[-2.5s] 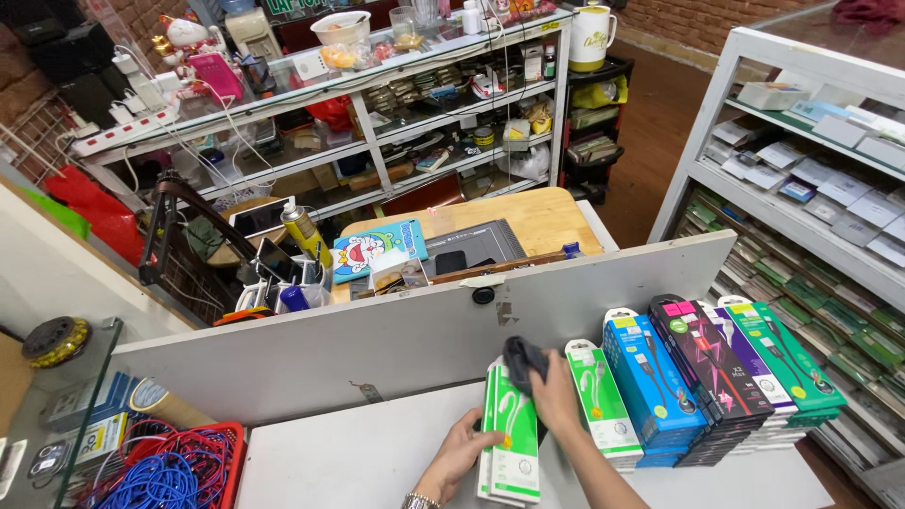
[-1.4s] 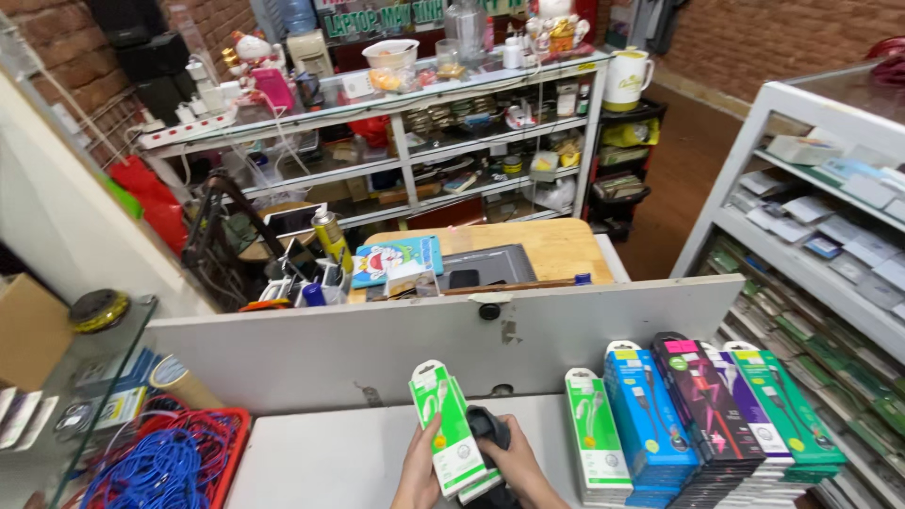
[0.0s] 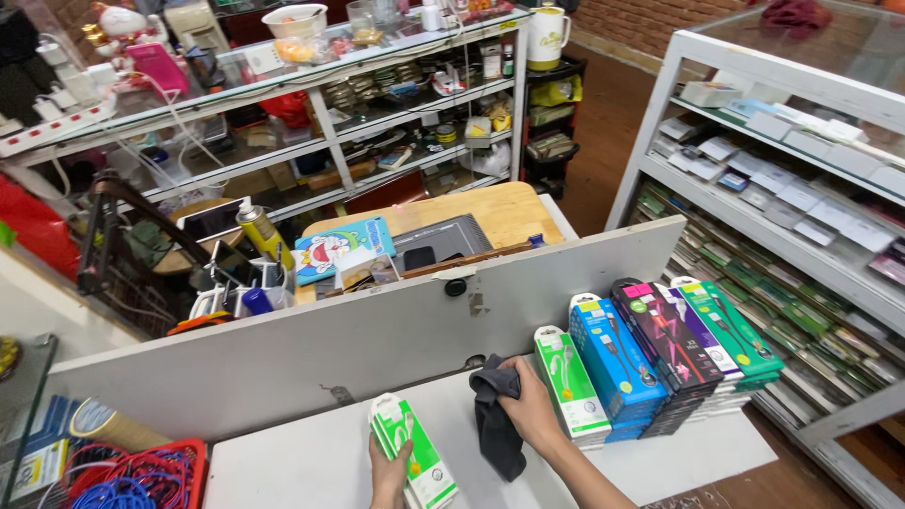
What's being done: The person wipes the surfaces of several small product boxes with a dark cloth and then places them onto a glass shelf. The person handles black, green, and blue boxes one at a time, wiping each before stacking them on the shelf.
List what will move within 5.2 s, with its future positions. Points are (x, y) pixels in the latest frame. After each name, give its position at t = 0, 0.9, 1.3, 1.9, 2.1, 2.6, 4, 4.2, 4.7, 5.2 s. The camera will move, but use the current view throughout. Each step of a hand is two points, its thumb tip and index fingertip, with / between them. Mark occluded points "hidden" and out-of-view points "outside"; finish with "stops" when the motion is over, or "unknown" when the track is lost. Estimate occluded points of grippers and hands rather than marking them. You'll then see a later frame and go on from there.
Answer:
dark grey cloth: (496, 417) (581, 454) (558, 433) (502, 416) (478, 435) (476, 397) (554, 451) (552, 450) (550, 462) (552, 458)
bunch of green cable boxes: (413, 455) (418, 473) stops
green cable box: (570, 382) (562, 367) (522, 358) (452, 413) (453, 410) (471, 455) (404, 442) stops
pair of green cable boxes: hidden hidden hidden (554, 411) (554, 411) (554, 411) (535, 380) (526, 386) (526, 388) (521, 381)
left hand: (411, 439)/(374, 427) (578, 401)/(555, 395) (533, 399)/(514, 388) (458, 430)/(447, 407) (471, 448)/(461, 417) (474, 475)/(460, 438) (550, 409)/(522, 395) (534, 408)/(515, 396) (534, 417)/(524, 421) (533, 420)/(526, 422)
right hand: (501, 394)/(503, 372) (605, 420)/(603, 412) (574, 383)/(577, 373) (500, 410)/(505, 394) (481, 430)/(487, 401) (465, 391)/(477, 378) (572, 411)/(578, 403) (564, 406)/(570, 399) stops

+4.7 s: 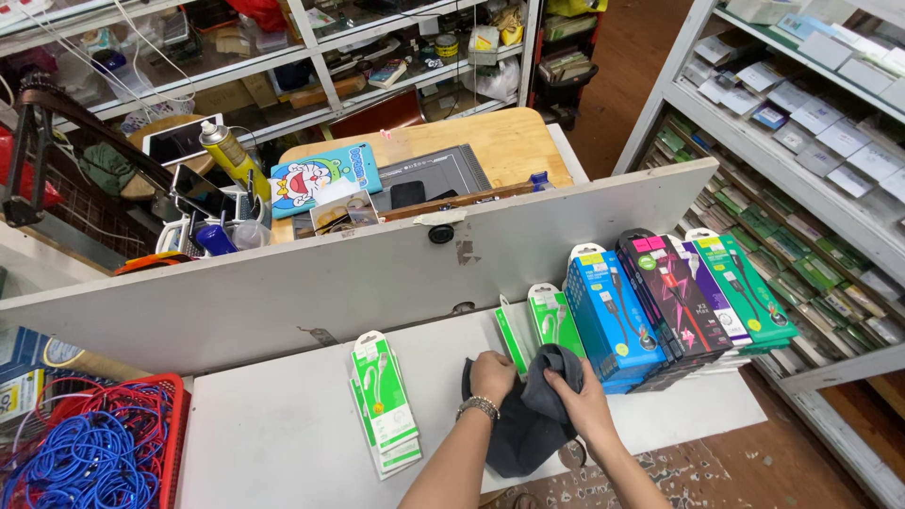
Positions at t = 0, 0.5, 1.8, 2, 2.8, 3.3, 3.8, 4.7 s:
dark grey cloth: (529, 414) (532, 411) (460, 343) (456, 331) (470, 341) (480, 354) (531, 388) (518, 386)
pair of green cable boxes: (512, 336) (506, 330) (445, 420) (438, 408) (391, 378) (386, 382) (375, 385) (375, 385)
pair of green cable boxes: (554, 321) (554, 321) (554, 321) (554, 321) (554, 321) (554, 321) (544, 312) (457, 310)
left hand: (517, 365)/(508, 368) (516, 368)/(509, 369) (445, 381)/(454, 371) (438, 385)/(448, 371) (372, 363)/(368, 354) (408, 358)/(379, 335) (533, 330)/(519, 328) (472, 325)/(454, 306)
right hand: (547, 372)/(555, 358) (545, 367)/(554, 357) (451, 325)/(452, 315) (449, 322)/(450, 307) (482, 298)/(487, 282) (500, 326)/(507, 309) (541, 355)/(540, 335) (546, 332)/(544, 328)

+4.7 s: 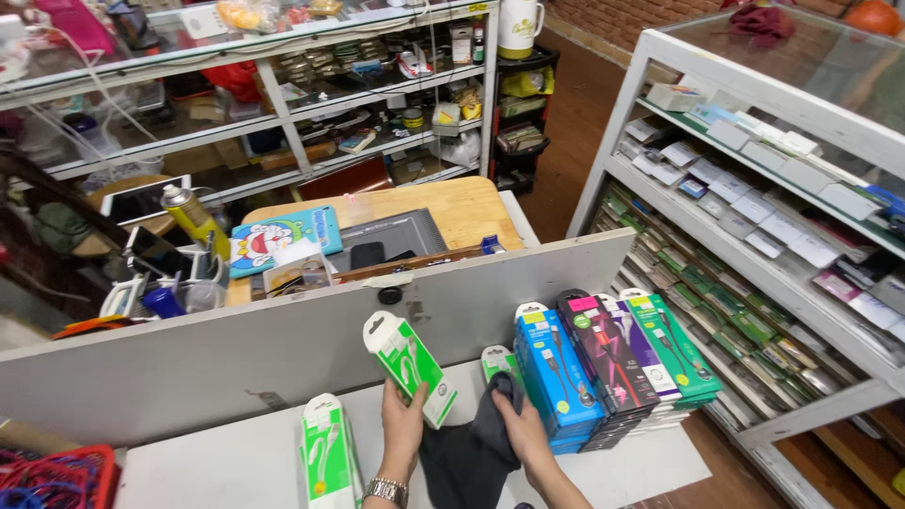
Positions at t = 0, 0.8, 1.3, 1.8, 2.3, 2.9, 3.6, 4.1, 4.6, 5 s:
dark grey cloth: (471, 450) (445, 416) (386, 403) (420, 417) (461, 439) (495, 450) (491, 469) (478, 463) (416, 412) (394, 387)
pair of green cable boxes: (410, 370) (360, 411) (384, 472) (340, 457) (329, 455) stops
pair of green cable boxes: (501, 368) (501, 368) (501, 368) (501, 368) (501, 368) (517, 377) (490, 390) (410, 381) (384, 404) (393, 455)
left hand: (426, 386)/(410, 366) (361, 408)/(360, 392) (387, 445)/(379, 424) (328, 435)/(306, 406) (449, 386)/(441, 372) (517, 398)/(511, 407) (501, 421)/(485, 419) (426, 396)/(409, 379) (383, 410)/(392, 395) (393, 447)/(376, 404)
right hand: (498, 393)/(499, 388) (424, 437)/(430, 394) (380, 406)/(383, 365) (437, 382)/(446, 364) (484, 418)/(496, 396) (524, 441)/(539, 412) (514, 449)/(519, 433) (508, 403)/(506, 405) (408, 411)/(416, 378) (403, 375)/(409, 358)

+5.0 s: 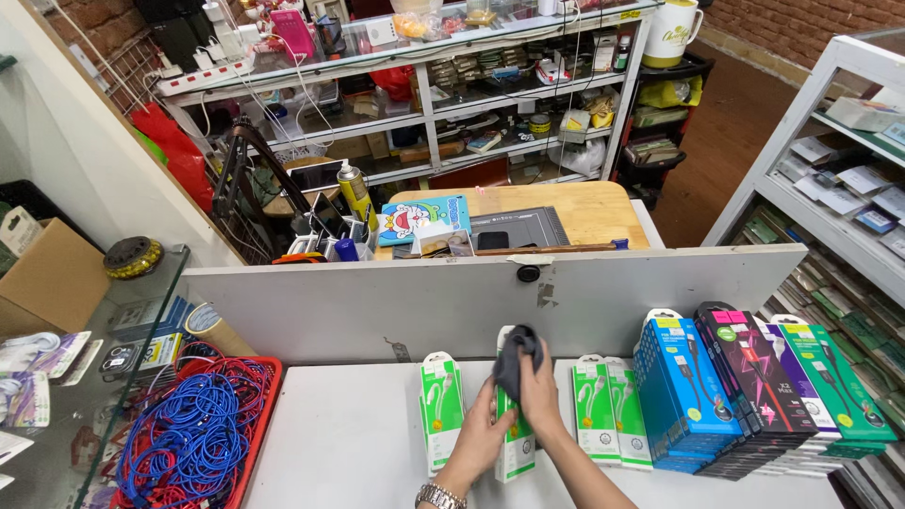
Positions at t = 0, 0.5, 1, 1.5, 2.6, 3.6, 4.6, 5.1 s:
dark grey cloth: (516, 361) (534, 357) (531, 409) (566, 448) (556, 377) (545, 428) (586, 454) (596, 464)
pair of green cable boxes: (515, 417) (502, 407) (444, 397) (443, 397) (443, 397) hidden hidden hidden
green cable box: (595, 410) (595, 410) (595, 410) (597, 395) (529, 400) (452, 397) (444, 389) (444, 389)
green cable box: (629, 414) (629, 414) (629, 414) (629, 414) (629, 414) (629, 414) (627, 395) (588, 374)
left hand: (515, 411)/(502, 370) (495, 413)/(485, 375) (453, 388)/(424, 355) (578, 405)/(566, 397) (533, 417)/(525, 398) (443, 381)/(414, 352) (610, 405)/(610, 417) (579, 395)/(572, 384)
right hand: (528, 350)/(531, 339) (534, 353)/(537, 336) (558, 367)/(562, 357) (599, 443)/(623, 428) (552, 363)/(551, 355) (562, 414)/(566, 406) (611, 448)/(634, 437) (628, 441)/(629, 440)

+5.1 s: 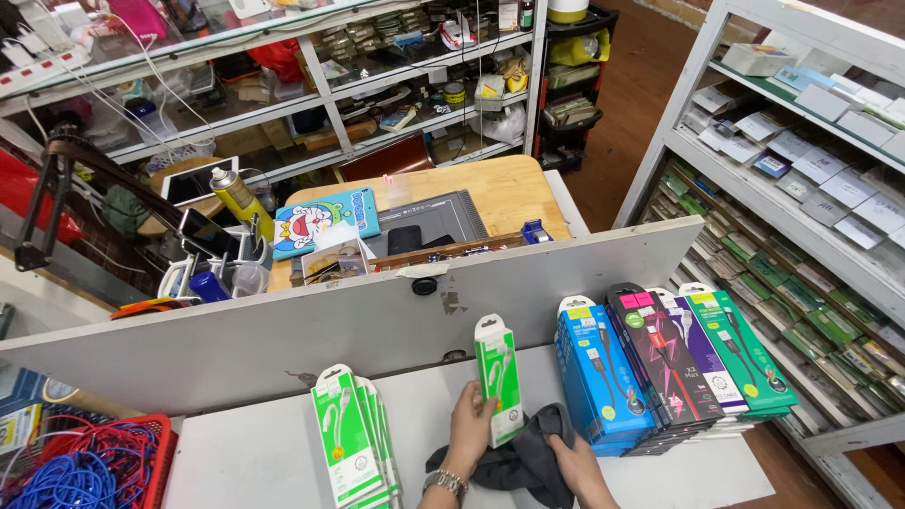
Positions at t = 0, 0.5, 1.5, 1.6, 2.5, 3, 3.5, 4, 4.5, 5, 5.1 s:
dark grey cloth: (523, 460) (476, 423) (450, 434) (444, 443) (436, 458) (436, 458) (436, 458) (436, 458) (436, 458) hidden hidden
green cable box: (499, 379) (441, 388) (420, 398) (396, 393) (352, 427) hidden hidden hidden hidden hidden hidden
stack of green cable boxes: hidden hidden hidden hidden (366, 427) (342, 423) (355, 430) (347, 429) (280, 457) outside outside
left hand: (495, 399)/(488, 387) (454, 433)/(437, 397) (418, 405)/(409, 382) (394, 401)/(384, 380) (349, 426)/(371, 428) (325, 446)/(325, 418) (351, 492)/(309, 415) (330, 476)/(304, 413) (245, 497)/(273, 475) outside outside
right hand: (551, 430)/(554, 426) (466, 433)/(473, 381) (443, 416)/(445, 406) (440, 430)/(439, 409) (362, 442)/(372, 444) (338, 464)/(365, 406) (355, 494)/(357, 405) (340, 477)/(354, 410) (283, 492)/(290, 451) outside outside

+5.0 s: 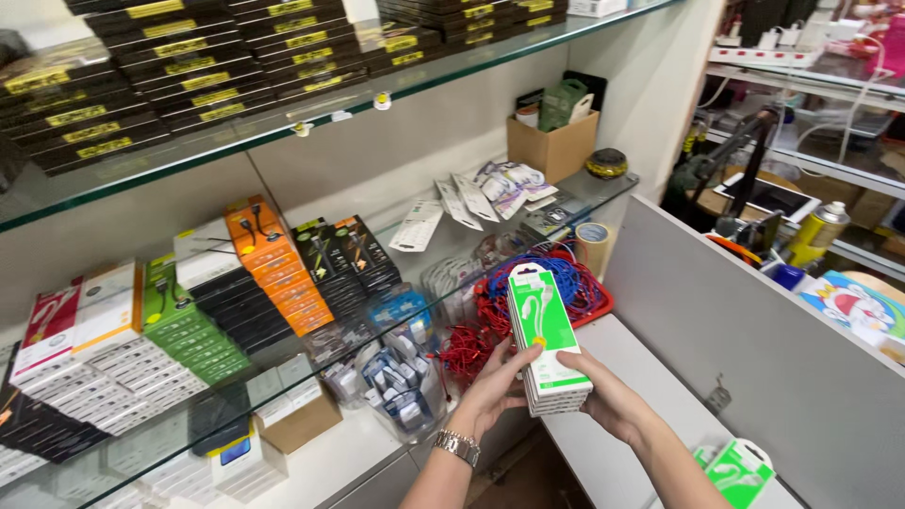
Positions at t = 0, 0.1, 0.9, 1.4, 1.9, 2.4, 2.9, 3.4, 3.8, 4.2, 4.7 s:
stack of green cable boxes: (546, 339) (512, 320) (409, 255) (418, 239) (412, 225) (410, 220) (397, 228) stops
bunch of white blister packs: (467, 199) (467, 199) (467, 199) (466, 202) (470, 193) (471, 177) (471, 177) (483, 190) (485, 179) stops
purple and white blister packs: (512, 184) (512, 184) (512, 184) (512, 184) (512, 184) (512, 184) (512, 184) (519, 175) (532, 167) (532, 178) (527, 160)
left hand: (536, 349)/(520, 337) (501, 333)/(481, 321) (402, 255)/(386, 265) (423, 237)/(399, 257) (420, 215)/(403, 232) (421, 220)/(391, 224) (453, 199)/(423, 179) (497, 212)/(472, 204) (505, 194)/(464, 180) (491, 193)/(466, 171) (493, 184)/(473, 180)
right hand: (566, 353)/(552, 345) (528, 330)/(516, 326) (425, 231)/(414, 237) (477, 220)/(472, 215) (473, 224)/(483, 224) (432, 226)/(430, 227) (448, 224)/(444, 222) (529, 200)/(536, 192) (519, 189)/(524, 184) (554, 182)/(563, 182) (498, 207)/(501, 178)

